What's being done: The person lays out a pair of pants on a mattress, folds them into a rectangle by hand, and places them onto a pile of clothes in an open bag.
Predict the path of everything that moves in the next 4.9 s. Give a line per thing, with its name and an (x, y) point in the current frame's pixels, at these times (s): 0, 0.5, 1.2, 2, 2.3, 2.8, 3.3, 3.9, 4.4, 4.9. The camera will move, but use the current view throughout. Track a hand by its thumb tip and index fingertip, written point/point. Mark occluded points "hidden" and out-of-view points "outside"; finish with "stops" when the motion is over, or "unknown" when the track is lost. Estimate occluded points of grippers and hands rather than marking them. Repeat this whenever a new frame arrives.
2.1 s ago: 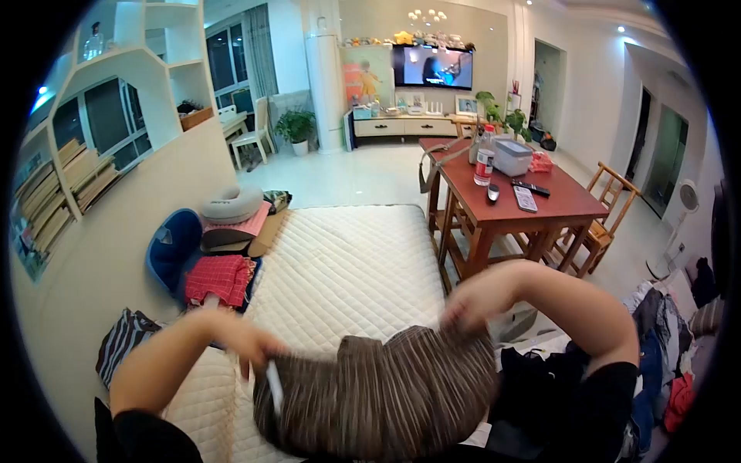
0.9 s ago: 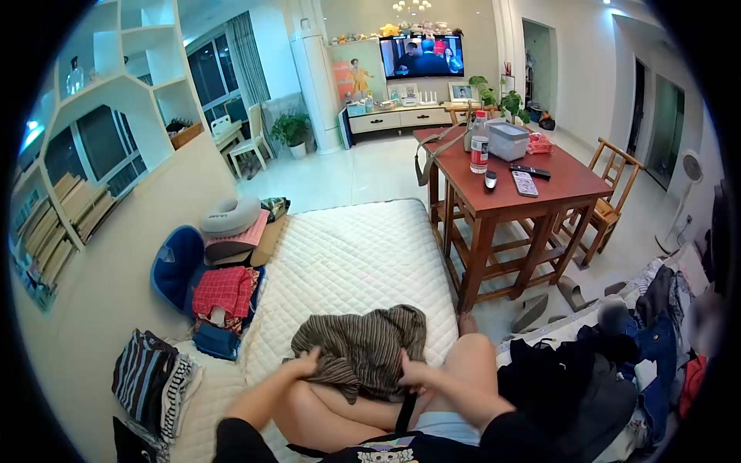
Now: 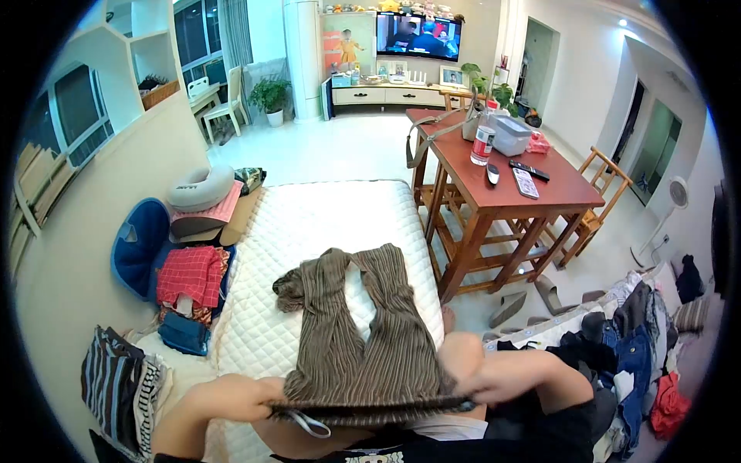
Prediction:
brown striped pants: (361, 347) (328, 162) (313, 195) (342, 297) (341, 284) (343, 285) (342, 284) (345, 280) (343, 284) (340, 287)
left hand: (263, 411)/(287, 403) (230, 81)/(239, 79) (253, 246)/(258, 222) (304, 372)/(299, 356) (314, 367)/(311, 361) (307, 338)/(306, 336) (292, 319)/(305, 320) (308, 326)/(318, 327) (304, 323)/(303, 323) (311, 312)/(313, 315)
right hand: (477, 398)/(455, 401) (414, 61)/(412, 61) (410, 206)/(393, 191) (427, 371)/(420, 351) (333, 376)/(327, 352) (334, 362)/(328, 347) (327, 364)/(318, 348) (325, 354)/(345, 329) (303, 380)/(298, 374) (302, 402)/(296, 380)

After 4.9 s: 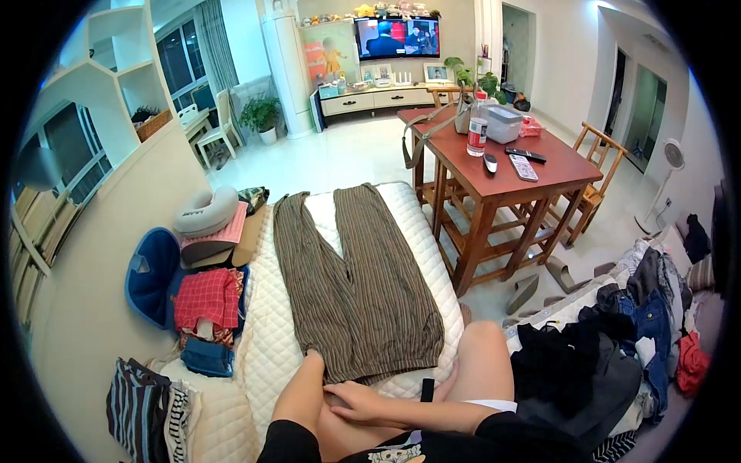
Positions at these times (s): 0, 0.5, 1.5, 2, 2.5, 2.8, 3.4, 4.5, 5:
brown striped pants: (357, 292) (360, 290) (364, 297) (359, 293) (358, 292) (359, 290) (355, 290) (338, 292) (329, 287)
left hand: (331, 321)/(333, 323) (333, 370)/(319, 360) (380, 376)/(369, 367) (406, 386)/(411, 360) (340, 385)/(328, 374) (338, 378)/(343, 370) (328, 373)/(332, 364) (340, 382)/(346, 380) (332, 375)/(332, 368)
right hand: (333, 409)/(325, 388) (418, 374)/(420, 356) (444, 366)/(445, 355) (431, 348)/(447, 318) (433, 358)/(440, 335) (455, 349)/(455, 332) (445, 356)/(446, 344) (391, 342)/(374, 326) (337, 386)/(328, 356)

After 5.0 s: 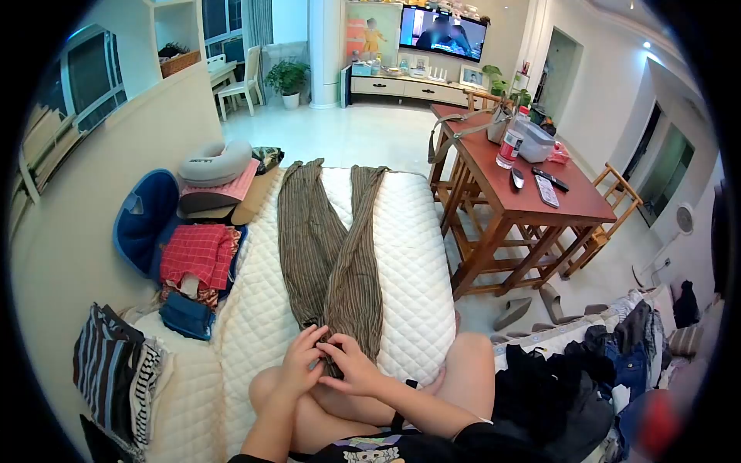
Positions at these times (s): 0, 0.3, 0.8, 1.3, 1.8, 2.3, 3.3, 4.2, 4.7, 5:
brown striped pants: (336, 269) (335, 268) (343, 268) (387, 168) (357, 61) (426, 37) (285, 141) (338, 52) (278, 163) (286, 206)
left hand: (321, 362)/(323, 355) (320, 363)/(327, 354) (332, 361)/(342, 348) (344, 149)/(339, 115) unknown
right hand: (325, 375)/(322, 342) (323, 378)/(321, 342) (344, 374)/(332, 355) (395, 284)/(411, 255) (402, 196)/(390, 183) (541, 89)/(519, 76) (459, 148)/(436, 142) outside unknown

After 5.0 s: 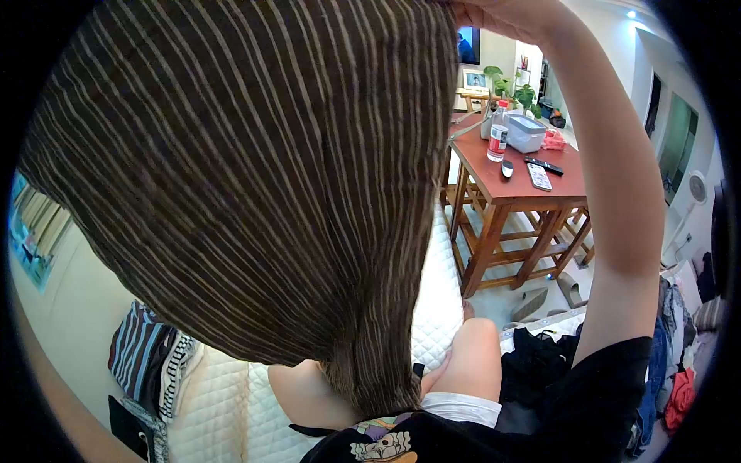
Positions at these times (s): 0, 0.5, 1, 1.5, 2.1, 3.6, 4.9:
brown striped pants: (266, 185) (320, 212) (361, 218) (364, 246) (363, 251) (382, 289) (378, 287)
right hand: outside/(402, 0) (443, 180)/(442, 178) (413, 208)/(411, 210) (384, 208)/(392, 208) (357, 234)/(353, 217) (438, 348)/(434, 348) (407, 335)/(404, 320)

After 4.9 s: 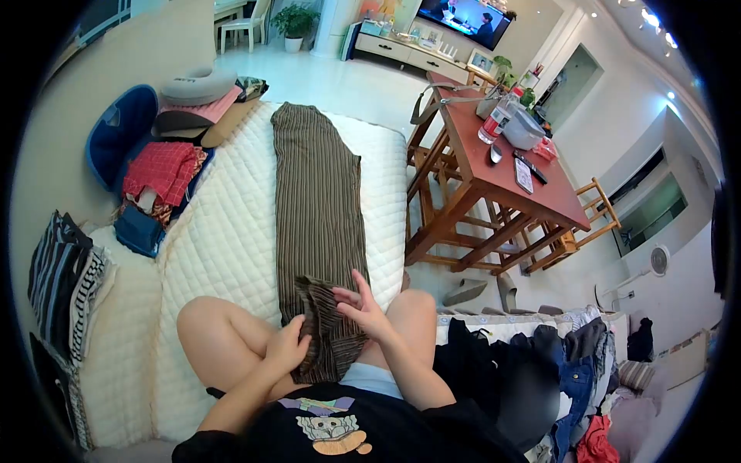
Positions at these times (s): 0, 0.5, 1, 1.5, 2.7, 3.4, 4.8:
brown striped pants: (321, 237) (314, 243) (322, 232) (323, 235) (320, 265) (320, 272) (319, 248)
left hand: (309, 336)/(304, 315) (318, 327)/(301, 318) (316, 325)/(305, 304) (334, 379)/(345, 361) (286, 358)/(289, 354) (291, 360)/(294, 357) (296, 390)/(307, 386)
right hand: (343, 302)/(342, 283) (359, 345)/(357, 336) (350, 358)/(347, 351) (364, 370)/(366, 348) (381, 363)/(383, 352) (398, 346)/(395, 341) (374, 395)/(365, 360)

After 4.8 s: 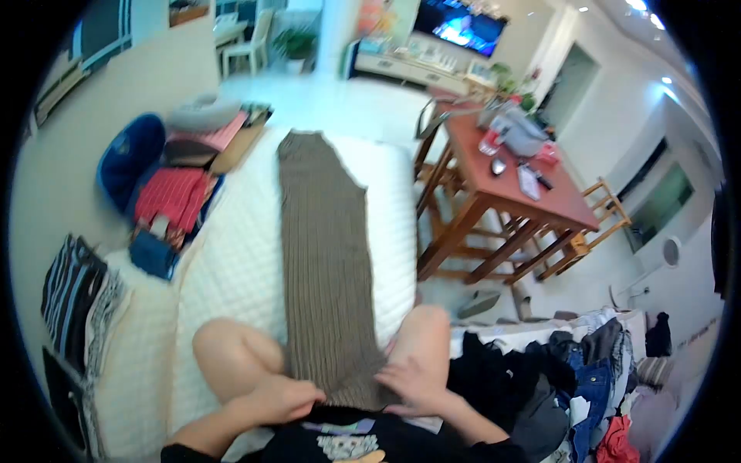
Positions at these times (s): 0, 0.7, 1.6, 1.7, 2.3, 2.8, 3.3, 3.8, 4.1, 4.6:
brown striped pants: (329, 269) (328, 267) (322, 254) (321, 253) (317, 238) (318, 229) (318, 231) (322, 224) (324, 227) (323, 246)
left hand: (310, 407)/(321, 402) (351, 336)/(356, 323) (300, 268)/(319, 275) (290, 269)/(310, 274) (276, 200)/(280, 199) (274, 168)/(282, 172) (279, 173)/(279, 176) (268, 249)/(275, 259) (287, 283)/(285, 287) (281, 306)/(274, 305)
right hand: (388, 410)/(378, 376) (365, 402)/(346, 394) (346, 213)/(356, 218) (344, 228)/(354, 235) (343, 189)/(338, 193) (342, 161)/(337, 167) (314, 190)/(320, 174) (387, 250)/(385, 244) (367, 277)/(373, 279) (375, 302)/(384, 300)

